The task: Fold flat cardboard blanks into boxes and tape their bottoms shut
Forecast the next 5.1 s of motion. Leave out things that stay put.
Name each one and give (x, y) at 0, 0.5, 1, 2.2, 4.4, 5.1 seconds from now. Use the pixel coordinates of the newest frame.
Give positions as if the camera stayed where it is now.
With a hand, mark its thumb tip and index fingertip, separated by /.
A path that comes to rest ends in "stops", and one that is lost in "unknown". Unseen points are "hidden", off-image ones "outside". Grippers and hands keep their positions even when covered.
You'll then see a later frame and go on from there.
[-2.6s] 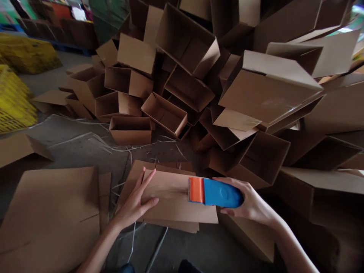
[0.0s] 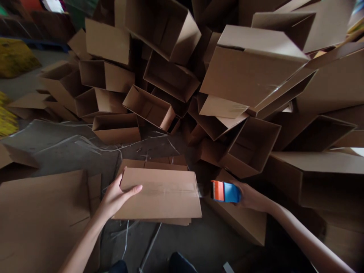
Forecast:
blue and orange tape dispenser: (226, 192) (228, 190) (225, 194) (219, 200) (216, 200) (215, 200)
right hand: (237, 200)/(229, 192) (237, 202)/(227, 188) (236, 209)/(227, 187) (217, 202)/(216, 191) (213, 210)/(215, 196) (213, 208)/(214, 195)

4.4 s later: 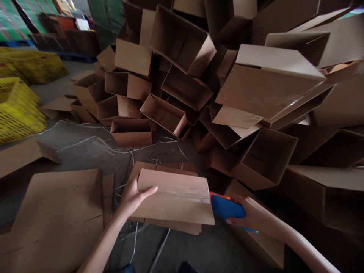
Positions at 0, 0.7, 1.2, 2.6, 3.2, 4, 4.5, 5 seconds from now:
blue and orange tape dispenser: (230, 209) (229, 209) (224, 207) (252, 211) stops
right hand: (227, 219)/(228, 206) (227, 217)/(227, 204) (224, 219)/(226, 209) (252, 217)/(256, 211) (172, 187)/(178, 165) (170, 193)/(171, 178) (179, 180)/(179, 163) (168, 174)/(158, 161)

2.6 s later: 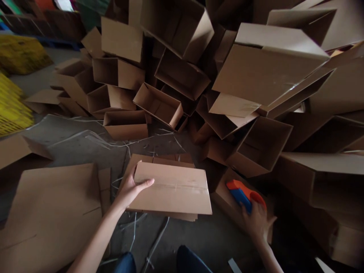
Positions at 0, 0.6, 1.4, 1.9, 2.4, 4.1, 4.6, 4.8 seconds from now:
right hand: (245, 202)/(249, 196) (169, 178)/(174, 156) (166, 184)/(168, 169) (175, 171)/(175, 154) (164, 165)/(153, 152) (186, 169)/(183, 161) (136, 172)/(131, 157) (138, 152)/(135, 136)

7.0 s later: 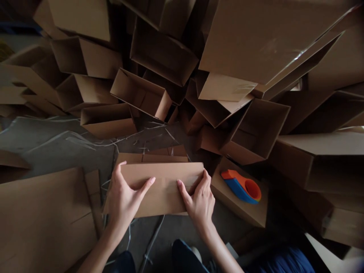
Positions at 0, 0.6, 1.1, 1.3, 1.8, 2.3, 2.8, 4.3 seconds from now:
brown cardboard box: (163, 189) (161, 193) (161, 194) (162, 193) (163, 196) (162, 198) (162, 197) (162, 200)
left hand: (152, 175)/(125, 160) (143, 180)/(126, 164) (138, 184)/(131, 167) (136, 184)/(130, 168) (129, 191)/(129, 170) (120, 195)/(129, 171) (113, 195)/(128, 171) (116, 196)/(128, 173)
right hand: (179, 178)/(202, 167) (166, 176)/(177, 154) (166, 176)/(175, 167) (166, 177)/(176, 166) (167, 179)/(176, 167) (167, 181)/(176, 167) stops

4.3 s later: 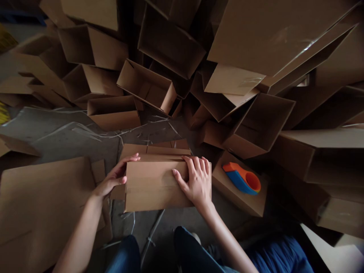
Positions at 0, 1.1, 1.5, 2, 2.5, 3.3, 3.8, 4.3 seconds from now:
left hand: (126, 178)/(136, 160) (130, 177)/(135, 160) (130, 176)/(136, 160) (138, 179)/(136, 162) (139, 178)/(136, 162) stops
right hand: (174, 169)/(181, 158) (198, 173)/(212, 149) (195, 175)/(201, 152) (197, 176)/(201, 154) (197, 174)/(201, 158) (195, 174)/(204, 185) (196, 171)/(203, 187) (195, 173)/(204, 188)

